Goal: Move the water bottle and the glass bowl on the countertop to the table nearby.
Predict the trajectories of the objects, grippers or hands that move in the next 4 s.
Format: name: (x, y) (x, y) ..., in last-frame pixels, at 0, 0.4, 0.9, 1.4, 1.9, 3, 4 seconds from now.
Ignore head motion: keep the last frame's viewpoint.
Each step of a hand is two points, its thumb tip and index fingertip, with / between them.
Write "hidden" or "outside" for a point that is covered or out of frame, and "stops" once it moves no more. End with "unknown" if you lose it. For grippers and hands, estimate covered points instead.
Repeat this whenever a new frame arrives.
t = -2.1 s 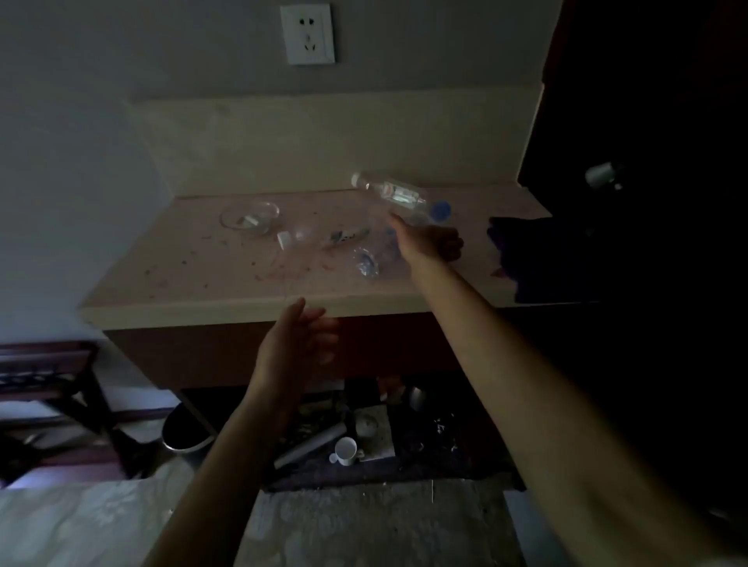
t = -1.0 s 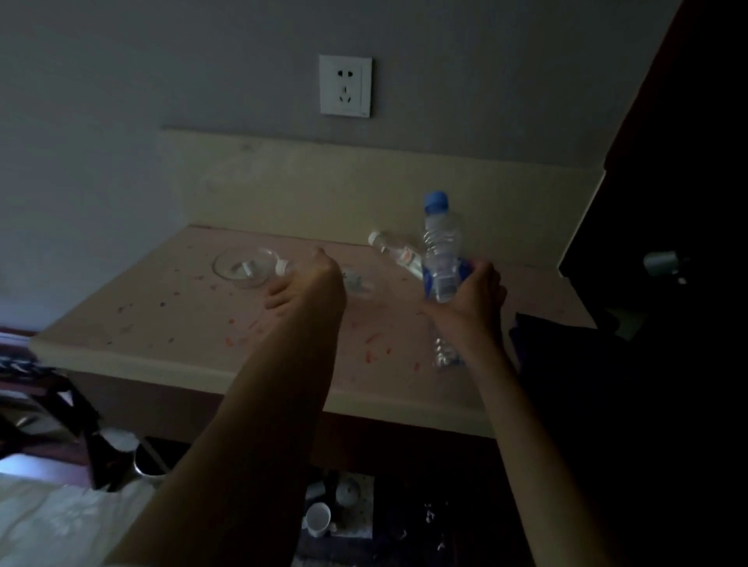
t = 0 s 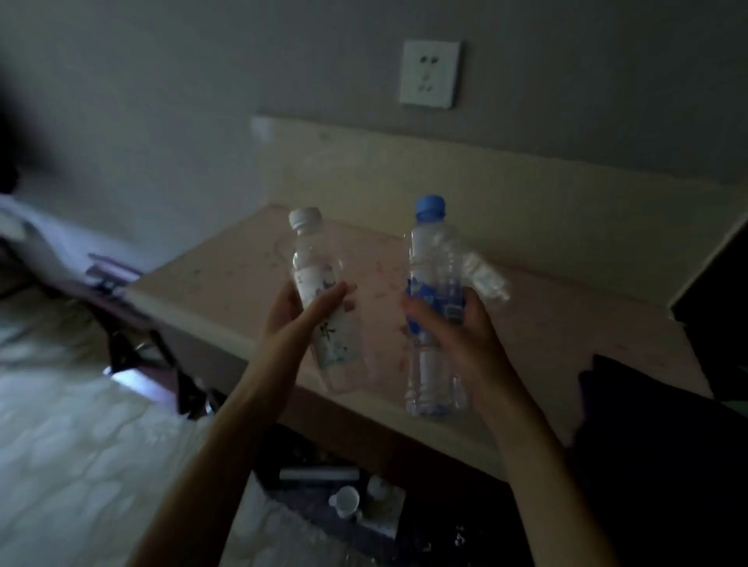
clear bottle with blue cap and blue label: (435, 309) (198, 444) outside outside outside outside outside
clear bottle with white cap and white patterned label: (325, 304) (70, 492) outside outside outside outside outside
left hand: (341, 290)/(338, 273) (74, 474)/(80, 456) outside outside outside outside outside
right hand: (398, 303)/(420, 288) (175, 454)/(196, 430) outside/(2, 488) outside outside outside outside

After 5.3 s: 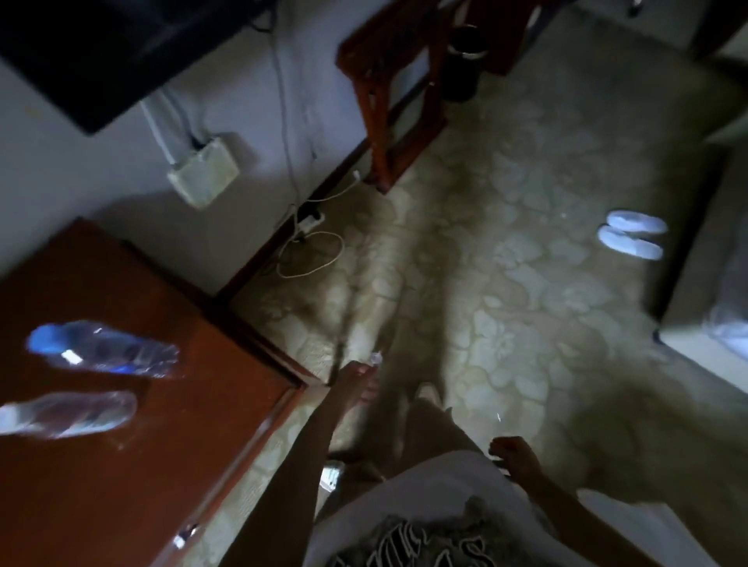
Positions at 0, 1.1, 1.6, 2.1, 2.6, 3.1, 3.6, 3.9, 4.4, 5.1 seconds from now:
left hand: (381, 367)/(378, 379) (596, 91)/(588, 101) (567, 52)/(569, 55) outside outside outside outside outside outside outside

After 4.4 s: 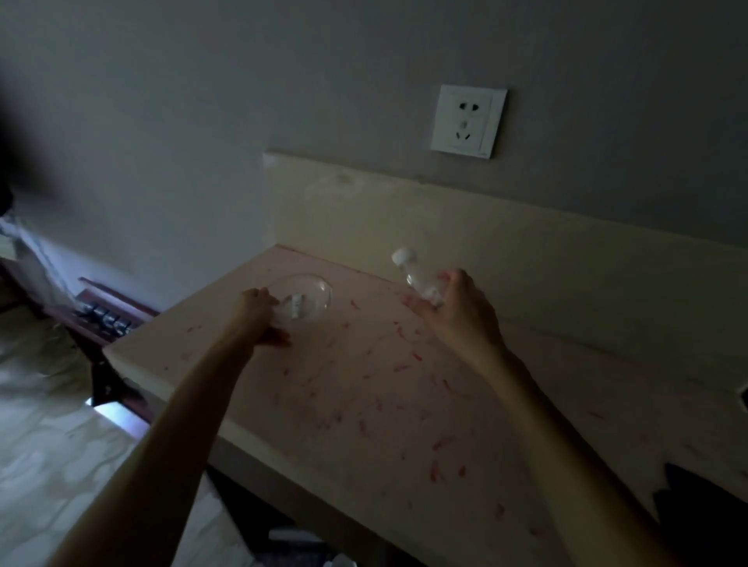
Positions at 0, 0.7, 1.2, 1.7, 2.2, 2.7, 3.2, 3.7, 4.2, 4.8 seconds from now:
clear bottle with white cap and red-marked label: (429, 288) outside outside outside outside outside outside outside outside outside
small clear glass bowl: (297, 300) outside outside outside outside outside outside outside outside outside
left hand: (287, 283)/(278, 298) outside outside outside outside outside outside outside outside outside
right hand: (404, 293)/(442, 277) outside outside outside outside outside outside outside outside outside

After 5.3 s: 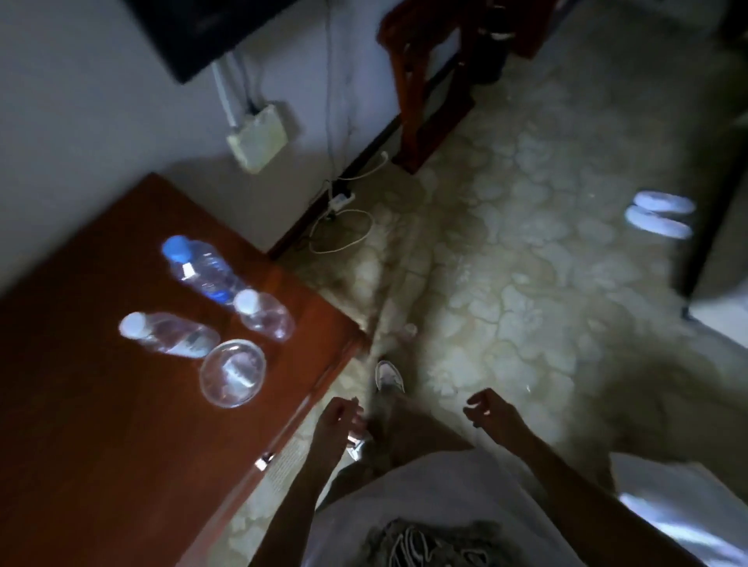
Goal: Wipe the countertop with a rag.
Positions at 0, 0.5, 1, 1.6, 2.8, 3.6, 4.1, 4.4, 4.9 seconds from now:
left hand: (356, 402)/(360, 418) (448, 335)/(444, 345) (503, 229)/(502, 235) (646, 53)/(641, 61) outside outside outside outside outside
right hand: (465, 413)/(471, 408) (568, 446)/(572, 445) (668, 251)/(663, 251) (726, 171)/(725, 170) outside outside outside outside outside

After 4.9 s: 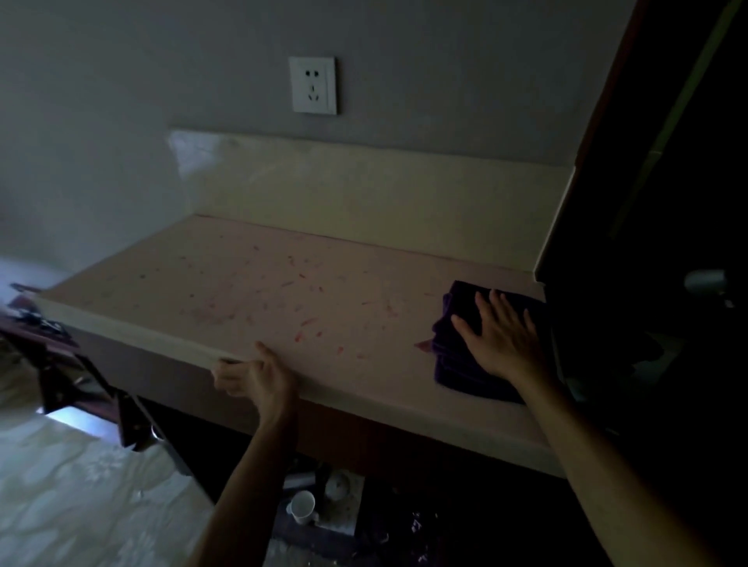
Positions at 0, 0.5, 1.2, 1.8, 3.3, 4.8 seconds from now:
dark purple rag: (489, 341) (472, 305) (443, 332) (399, 350) (309, 344) (257, 302)
left hand: (255, 344)/(226, 363) (261, 347)/(224, 366) (234, 336)/(187, 345) (241, 337)/(192, 340) (195, 363)/(178, 335) (133, 337)/(134, 315)
right hand: (456, 314)/(481, 291) (438, 290)/(459, 271) (410, 314)/(419, 286) (361, 334)/(377, 300) (275, 329)/(304, 297) (229, 282)/(253, 263)

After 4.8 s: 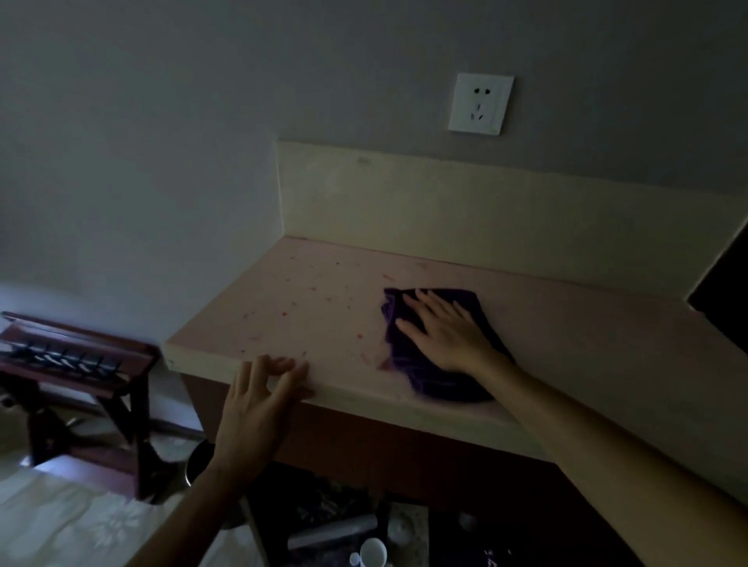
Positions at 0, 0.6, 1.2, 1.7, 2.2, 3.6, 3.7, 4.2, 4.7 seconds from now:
dark purple rag: (442, 343) (404, 315) (382, 342) (358, 277) (312, 360) (264, 322) (277, 298) (288, 264) (299, 308)
left hand: (299, 390)/(297, 363) (309, 391)/(298, 365) (270, 375)/(260, 351) (268, 378)/(262, 356) (208, 352)/(201, 332) (213, 369)/(206, 302) (213, 374)/(207, 305) (238, 351)/(241, 324) (245, 356)/(248, 318)
right hand: (400, 319)/(406, 295) (364, 299)/(378, 277) (338, 312)/(350, 289) (322, 262)/(338, 247) (258, 348)/(288, 313) (222, 294)/(243, 274) (235, 271)/(254, 256) (249, 246)/(268, 236) (255, 284)/(277, 266)

